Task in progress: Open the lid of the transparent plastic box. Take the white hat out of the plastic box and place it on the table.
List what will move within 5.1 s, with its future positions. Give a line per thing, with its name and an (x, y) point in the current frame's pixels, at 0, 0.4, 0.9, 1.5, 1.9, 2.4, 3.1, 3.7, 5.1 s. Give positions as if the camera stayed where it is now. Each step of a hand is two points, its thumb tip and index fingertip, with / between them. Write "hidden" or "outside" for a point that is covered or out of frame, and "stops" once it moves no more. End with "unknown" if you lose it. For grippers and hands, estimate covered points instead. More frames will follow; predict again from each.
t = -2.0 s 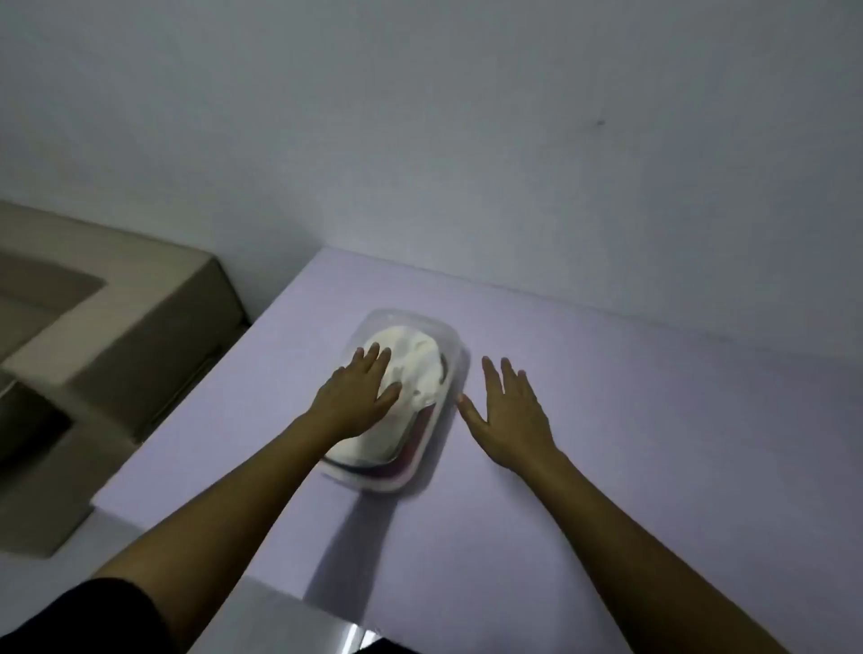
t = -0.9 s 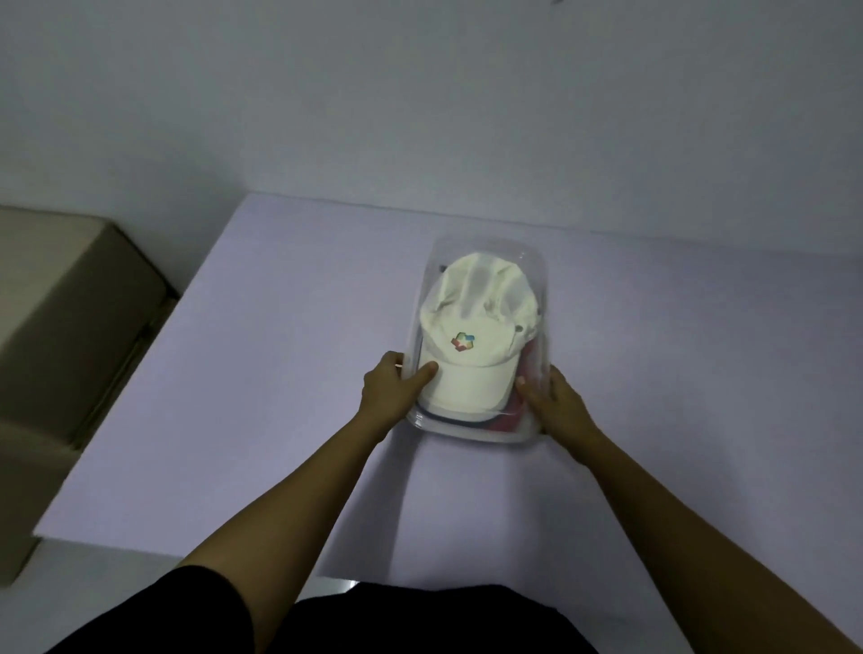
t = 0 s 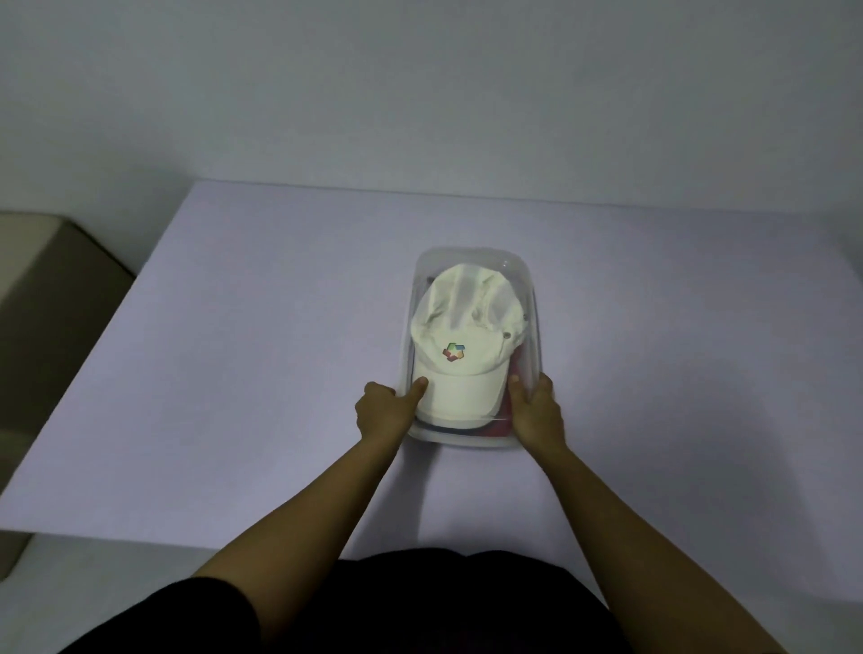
transparent plastic lid: (471, 342) (474, 343) (468, 343) (470, 337) (353, 293) (351, 346) stops
white cap with colorful logo: (465, 342) (467, 343) (464, 344) (465, 344) (465, 344) (465, 344) (465, 344) (464, 337) (584, 305)
left hand: (426, 376)/(399, 405) (430, 384)/(407, 411) (421, 388)/(395, 402) (424, 372)/(415, 385) (283, 337)/(271, 323) (289, 380)/(286, 373) (294, 386)/(280, 381) (413, 341)/(399, 326) (409, 348)/(395, 330)
right hand: (514, 375)/(534, 373) (523, 377)/(540, 378) (520, 377)/(538, 374) (566, 366)/(541, 371) (522, 410)/(541, 369) (523, 412)/(539, 365) (483, 419)/(481, 349) (479, 430)/(445, 351) (608, 379)/(597, 315)

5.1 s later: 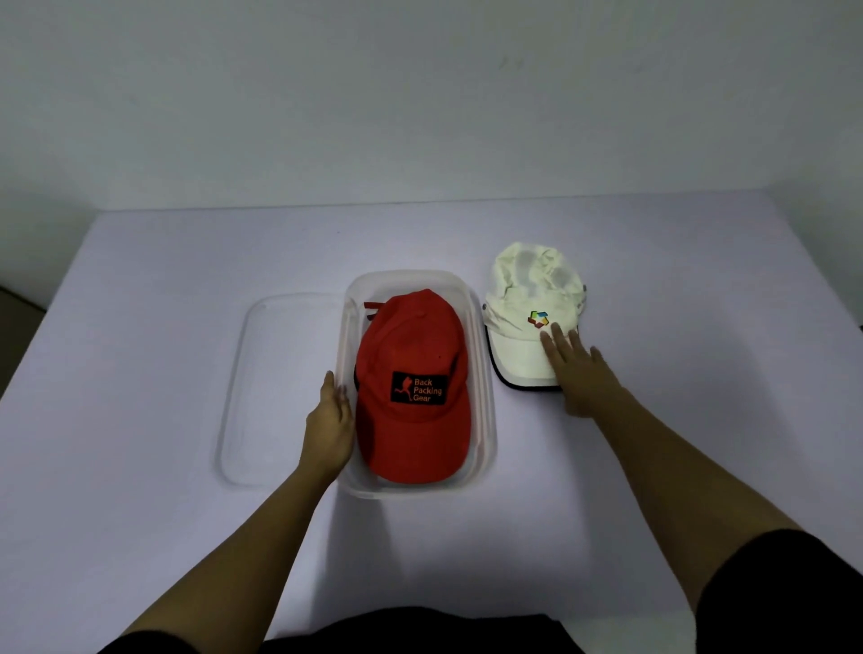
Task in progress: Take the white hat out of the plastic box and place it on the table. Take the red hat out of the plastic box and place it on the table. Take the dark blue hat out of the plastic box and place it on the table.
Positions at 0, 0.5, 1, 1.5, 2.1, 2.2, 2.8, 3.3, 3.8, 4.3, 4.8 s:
transparent plastic box: (415, 382) (413, 381) (413, 383) (413, 385) (410, 385) (410, 385) (411, 380) (411, 381) (413, 379) (431, 394) (431, 394)
red cap with black patch: (414, 383) (403, 381) (395, 366) (545, 343) (653, 333) (649, 327) stops
dark blue cap with maroon brim: hidden hidden (413, 411) (413, 411) (413, 411) (413, 411) (413, 411) (413, 411) (409, 394) (407, 350) (574, 460)
left hand: (341, 392)/(327, 371) (341, 388)/(329, 371) (341, 388)/(333, 372) (344, 392)/(335, 375) (342, 390)/(332, 374) (343, 390)/(331, 374) (342, 390)/(331, 374) (344, 390)/(333, 375) (344, 390)/(332, 376) (342, 329)/(365, 338) (504, 415)/(517, 414)
right hand: (561, 394)/(544, 327) (423, 476)/(401, 379) (431, 408)/(408, 362) (573, 426)/(574, 377) (675, 413)/(656, 358) (679, 402)/(657, 353) (667, 395)/(647, 350) (427, 465)/(405, 396) (444, 470)/(399, 388) (449, 413)/(417, 356) (637, 454)/(619, 422)

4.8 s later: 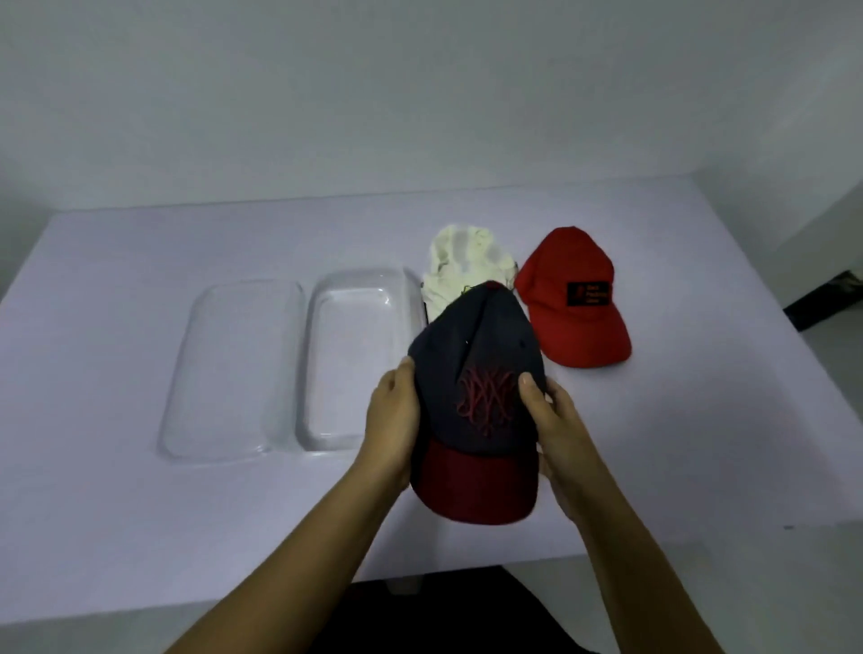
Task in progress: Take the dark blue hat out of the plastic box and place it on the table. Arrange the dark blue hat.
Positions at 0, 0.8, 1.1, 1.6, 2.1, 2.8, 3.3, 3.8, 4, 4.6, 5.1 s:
dark blue cap with maroon brim: (477, 402) (499, 408) (489, 396) (482, 394) (505, 390) (522, 393) (520, 384) (520, 391) (524, 388) (534, 387) (513, 400)
left hand: (415, 365)/(434, 368) (513, 481)/(510, 417) (464, 439)/(482, 399) (490, 426)/(479, 406) (510, 415)/(502, 393) (508, 421)/(504, 397) (502, 421)/(495, 357) (508, 433)/(519, 376) (512, 442)/(520, 376) (483, 403)/(461, 341) (475, 308)/(498, 326)
right hand: (519, 385)/(522, 369) (528, 391)/(515, 428) (541, 443)/(546, 389) (522, 424)/(535, 388) (546, 422)/(548, 395) (561, 419)/(560, 419) (552, 424)/(544, 360) (551, 440)/(542, 366) (542, 444)/(550, 371) (568, 445)/(545, 379) (542, 484)/(528, 412)

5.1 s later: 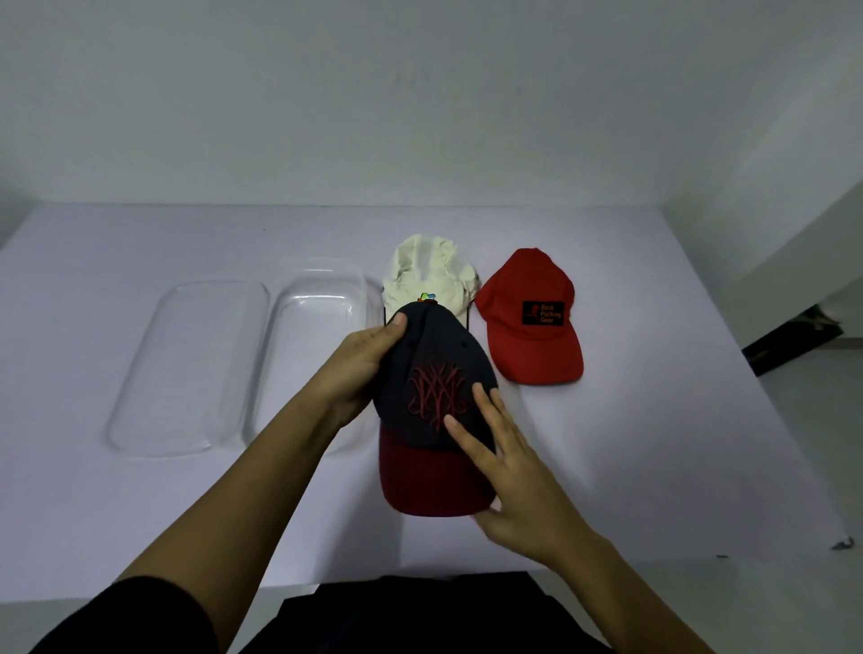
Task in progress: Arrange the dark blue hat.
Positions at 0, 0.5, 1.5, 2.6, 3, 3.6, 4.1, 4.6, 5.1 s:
dark blue cap with maroon brim: (436, 406) (466, 412) (469, 371) (442, 437) (441, 439) (453, 425) (446, 429) stops
left hand: (406, 315)/(431, 334) (444, 304)/(470, 318) (426, 304)/(461, 328) (406, 406)/(404, 390) (402, 385)/(405, 393) (404, 379)/(405, 379) (413, 373)/(419, 375) (402, 362)/(409, 370) (409, 367)/(416, 375)
right hand: (461, 491)/(440, 416) (478, 370)/(473, 326) (503, 353)/(480, 324) (464, 417)/(472, 402) (482, 380)/(477, 383) (476, 373)/(482, 381) (485, 377)/(472, 382) (487, 369)/(484, 373) (481, 381)/(472, 386)

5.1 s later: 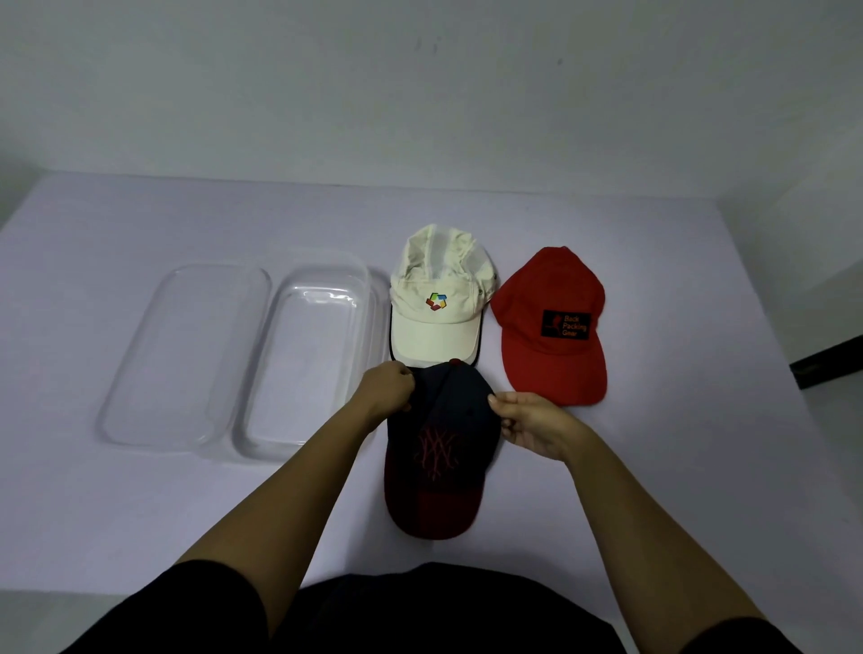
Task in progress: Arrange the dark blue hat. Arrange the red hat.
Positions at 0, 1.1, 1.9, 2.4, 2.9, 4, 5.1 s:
red cap with black patch: (553, 325) (553, 325) (556, 324) (586, 321) (558, 298) (561, 320) (514, 379)
dark blue cap with maroon brim: (440, 448) (435, 437) (424, 433) stops
left hand: (406, 381)/(413, 391) (387, 371)/(399, 383) (537, 403)/(524, 347) (545, 371)/(534, 315) (521, 386)/(504, 312) (525, 417)/(511, 372) (480, 259)/(502, 260)
right hand: (485, 402)/(475, 406) (502, 387)/(499, 390) (582, 391)/(601, 364) (611, 379)/(635, 334) (582, 367)/(619, 303) (573, 378)/(617, 302) (605, 463)/(567, 400)

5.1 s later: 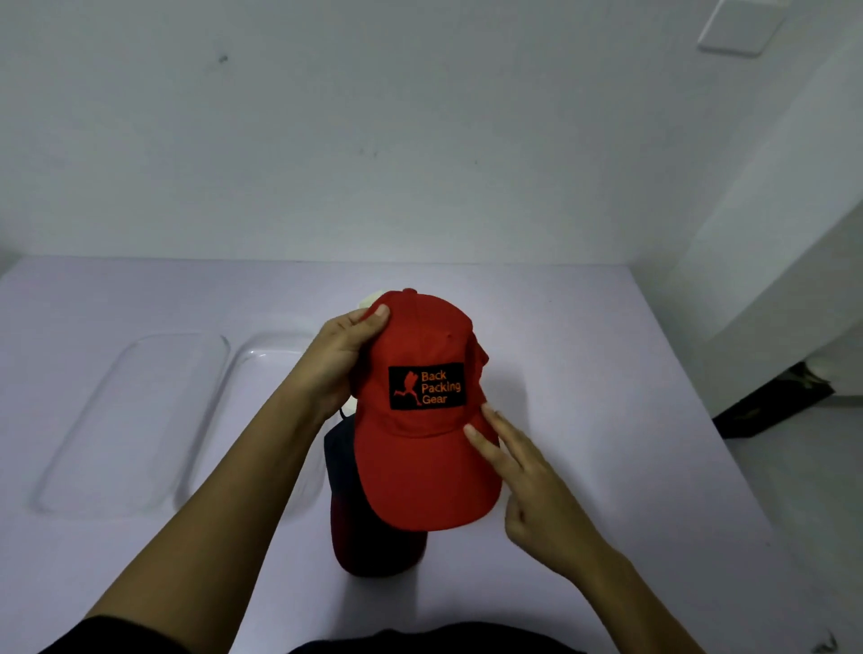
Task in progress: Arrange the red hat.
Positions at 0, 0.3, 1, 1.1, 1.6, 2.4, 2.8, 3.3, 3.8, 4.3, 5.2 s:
red cap with black patch: (422, 409) (453, 432) (481, 469) (490, 482) (509, 482) (503, 474) (502, 473) (507, 473) (501, 480) stops
left hand: (391, 309)/(411, 310) (431, 305)/(450, 306) (479, 391)/(476, 402) (490, 407)/(481, 416) (480, 396)/(470, 404) (457, 425)/(469, 434) (451, 421)/(461, 430) (469, 407)/(468, 428) (453, 416)/(459, 417) (453, 416)/(456, 419) (456, 420)/(456, 427)
right hand: (515, 486)/(463, 422) (482, 400)/(482, 338) (518, 389)/(517, 422) (525, 405)/(521, 434) (561, 413)/(550, 421) (541, 431)/(527, 442) (546, 427)/(542, 442) (532, 414)/(548, 442) (538, 423)/(530, 428) (537, 421)/(540, 432) (540, 444)/(536, 430)

